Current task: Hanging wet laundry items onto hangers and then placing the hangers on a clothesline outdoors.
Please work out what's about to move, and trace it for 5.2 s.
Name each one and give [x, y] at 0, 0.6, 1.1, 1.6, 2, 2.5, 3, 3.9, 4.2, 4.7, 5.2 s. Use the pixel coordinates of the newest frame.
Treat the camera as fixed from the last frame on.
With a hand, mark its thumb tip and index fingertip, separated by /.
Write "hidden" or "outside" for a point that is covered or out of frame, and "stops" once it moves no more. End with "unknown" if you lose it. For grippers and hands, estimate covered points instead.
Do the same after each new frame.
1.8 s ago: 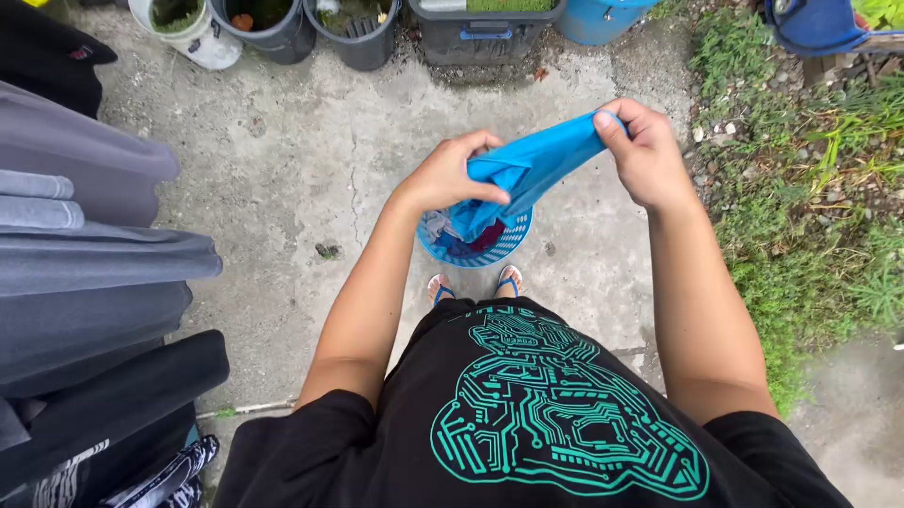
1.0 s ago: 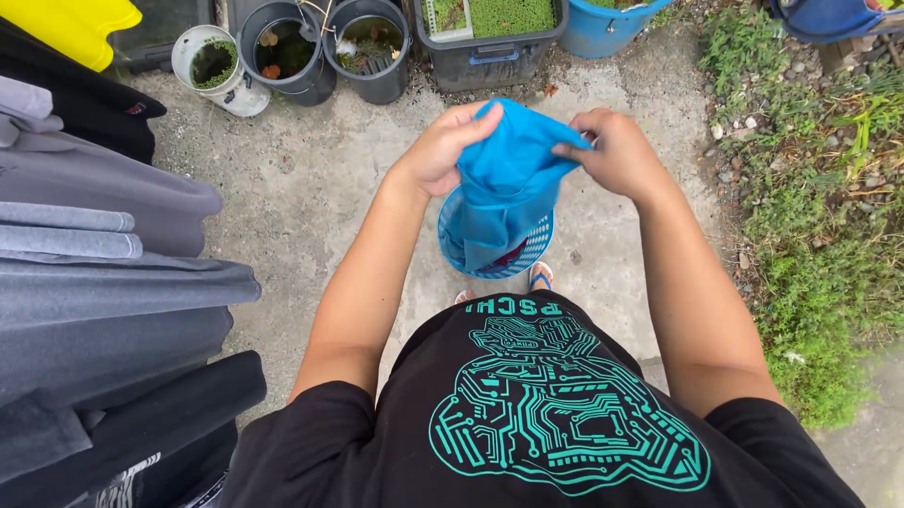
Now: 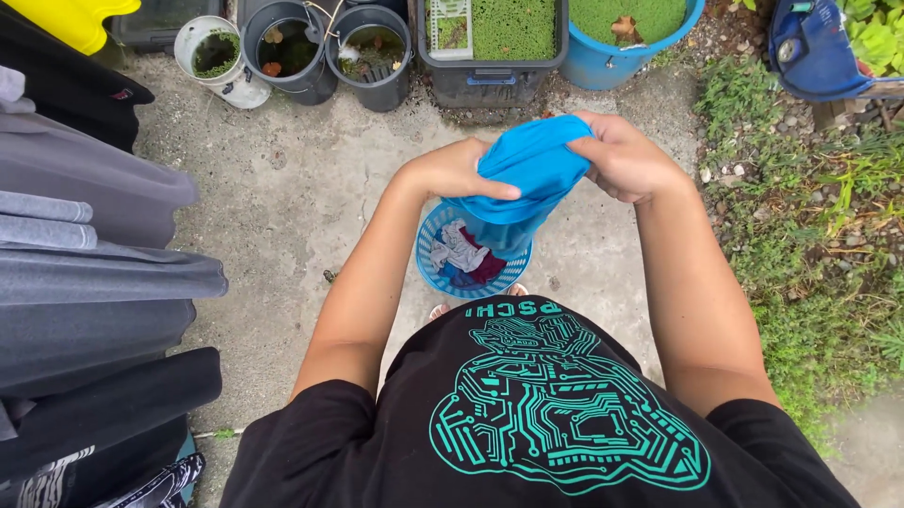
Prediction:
bright blue long-sleeve shirt: [525, 176] [514, 182] [508, 196] [511, 184] [525, 191] [534, 194] [548, 199] [532, 197] [531, 193] [527, 176] [512, 193]
left hand: [510, 196]/[515, 170] [510, 152]/[525, 135] [498, 164]/[512, 153] [497, 155]/[512, 138] [521, 180]/[526, 168] [530, 185]/[529, 173] [543, 193]/[551, 177] [520, 167]/[535, 162] [537, 178]/[542, 164] [530, 141]/[551, 143] [518, 189]/[505, 183]
right hand: [569, 144]/[561, 146] [539, 170]/[531, 154] [528, 198]/[538, 188] [534, 166]/[534, 152] [554, 163]/[542, 152] [566, 171]/[555, 170] [577, 181]/[569, 167] [550, 197]/[548, 183] [572, 166]/[562, 155] [561, 183]/[562, 152] [622, 165]/[636, 140]

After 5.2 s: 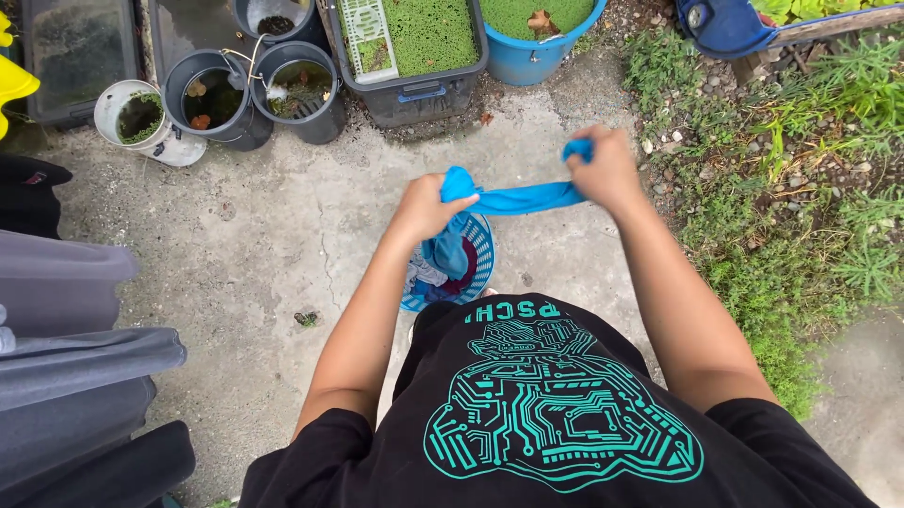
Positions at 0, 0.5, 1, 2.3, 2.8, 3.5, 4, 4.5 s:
bright blue long-sleeve shirt: [473, 205] [499, 213] [525, 192] [521, 189] [516, 176] [523, 165] [513, 162] [511, 166]
left hand: [476, 201]/[463, 197] [478, 214]/[478, 169] [446, 178]/[451, 174] [505, 163]/[517, 154] [501, 135]/[517, 125] [493, 154]/[501, 148] [499, 145]/[505, 143] [490, 125]/[505, 122]
right hand: [573, 157]/[581, 131] [503, 193]/[495, 180] [575, 172]/[562, 147] [526, 157]/[522, 147] [528, 176]/[524, 160] [541, 131]/[534, 129] [530, 145]/[529, 120] [530, 157]/[527, 144]

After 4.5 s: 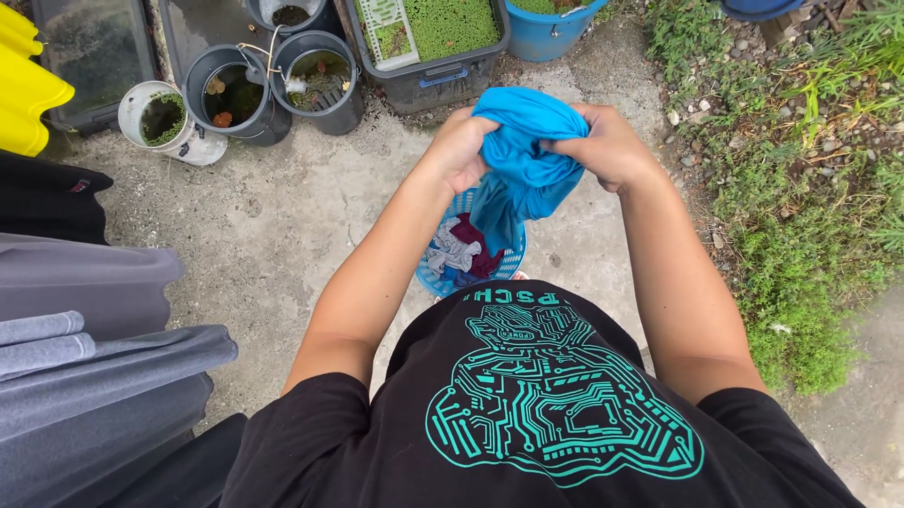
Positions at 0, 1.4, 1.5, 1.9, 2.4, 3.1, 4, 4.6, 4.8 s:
bright blue long-sleeve shirt: [525, 155] [524, 164] [528, 166] [523, 165] [526, 175] [549, 167] [532, 183] [543, 192] [532, 189]
left hand: [506, 112]/[521, 109] [510, 140]/[513, 109] [535, 143]/[535, 113] [513, 134]/[515, 115] [509, 149]/[528, 137] [513, 216]/[515, 144] [497, 223]/[513, 189] [510, 194]/[521, 181] [501, 154]/[522, 147]
right hand: [545, 146]/[543, 133] [535, 149]/[547, 150] [547, 133]/[553, 132] [529, 138]/[538, 139] [549, 168]/[531, 131] [631, 97]/[612, 102] [572, 151]/[557, 152] [582, 146]/[556, 150] [549, 214]/[544, 189]

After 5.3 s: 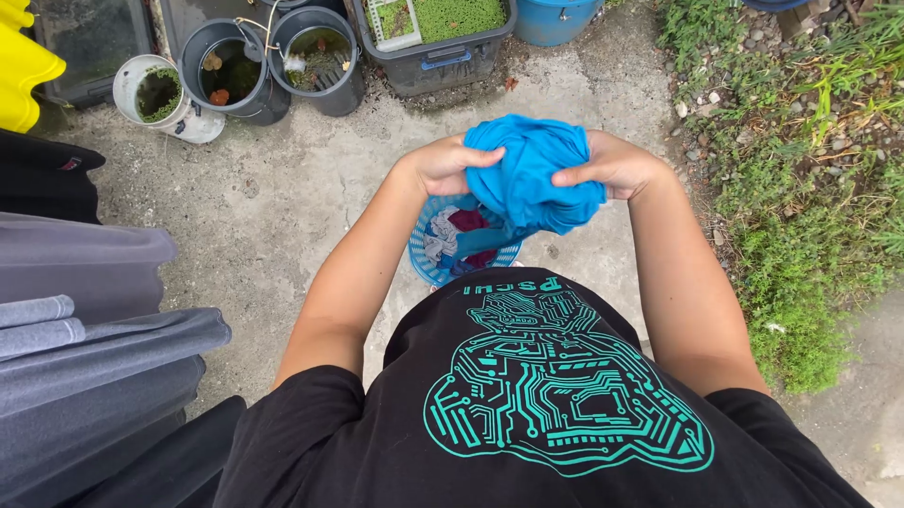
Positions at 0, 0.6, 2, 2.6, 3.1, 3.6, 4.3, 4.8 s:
bright blue long-sleeve shirt: [531, 172] [538, 138] [518, 163] [534, 85] [480, 38] outside outside outside
left hand: [502, 150]/[528, 144] [478, 129]/[478, 139] [447, 99]/[468, 75] [462, 58]/[479, 13] outside outside unknown
right hand: [561, 173]/[536, 143] [628, 67]/[617, 85] [587, 137]/[580, 110] [614, 30]/outside outside unknown

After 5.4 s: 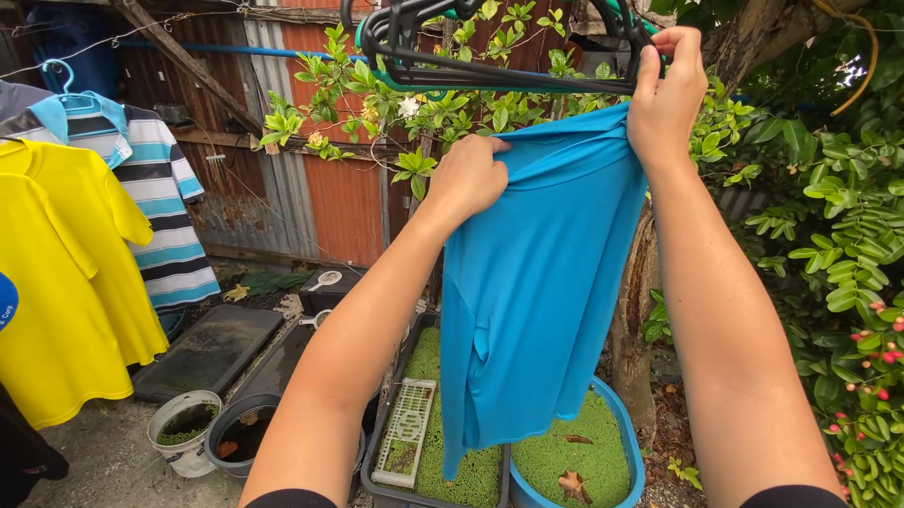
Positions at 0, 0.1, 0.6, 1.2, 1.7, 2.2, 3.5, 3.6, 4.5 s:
bright blue long-sleeve shirt: [534, 275] [534, 279] [540, 327] outside outside outside hidden hidden hidden
black plastic hanger: [516, 42] [520, 39] [543, 89] [515, 500] outside outside hidden hidden hidden
left hand: [490, 166]/[504, 147] [490, 171]/[505, 146] [471, 215]/[483, 181] outside outside outside unknown
right hand: [652, 47]/[656, 40] [657, 43]/[658, 28] [707, 135]/[700, 112] outside outside outside outside outside unknown

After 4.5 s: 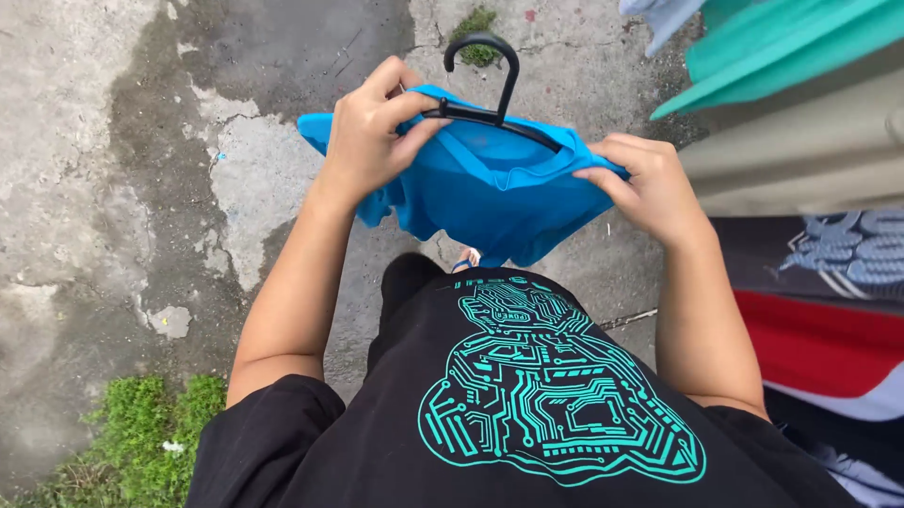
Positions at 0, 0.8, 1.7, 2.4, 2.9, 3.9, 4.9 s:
bright blue long-sleeve shirt: [487, 183] [522, 146] [620, 192] [612, 337] [573, 325] [610, 316] [643, 286]
black plastic hanger: [497, 124] [592, 90] [695, 160] outside outside outside hidden
left hand: [442, 125]/[433, 108] [394, 34]/[393, 24] [584, 89]/[560, 32] [901, 264]/[882, 188] outside outside [623, 311]/[683, 327]
right hand: [577, 186]/[578, 151] [674, 180]/[683, 179] [698, 301]/[729, 304] outside outside outside outside

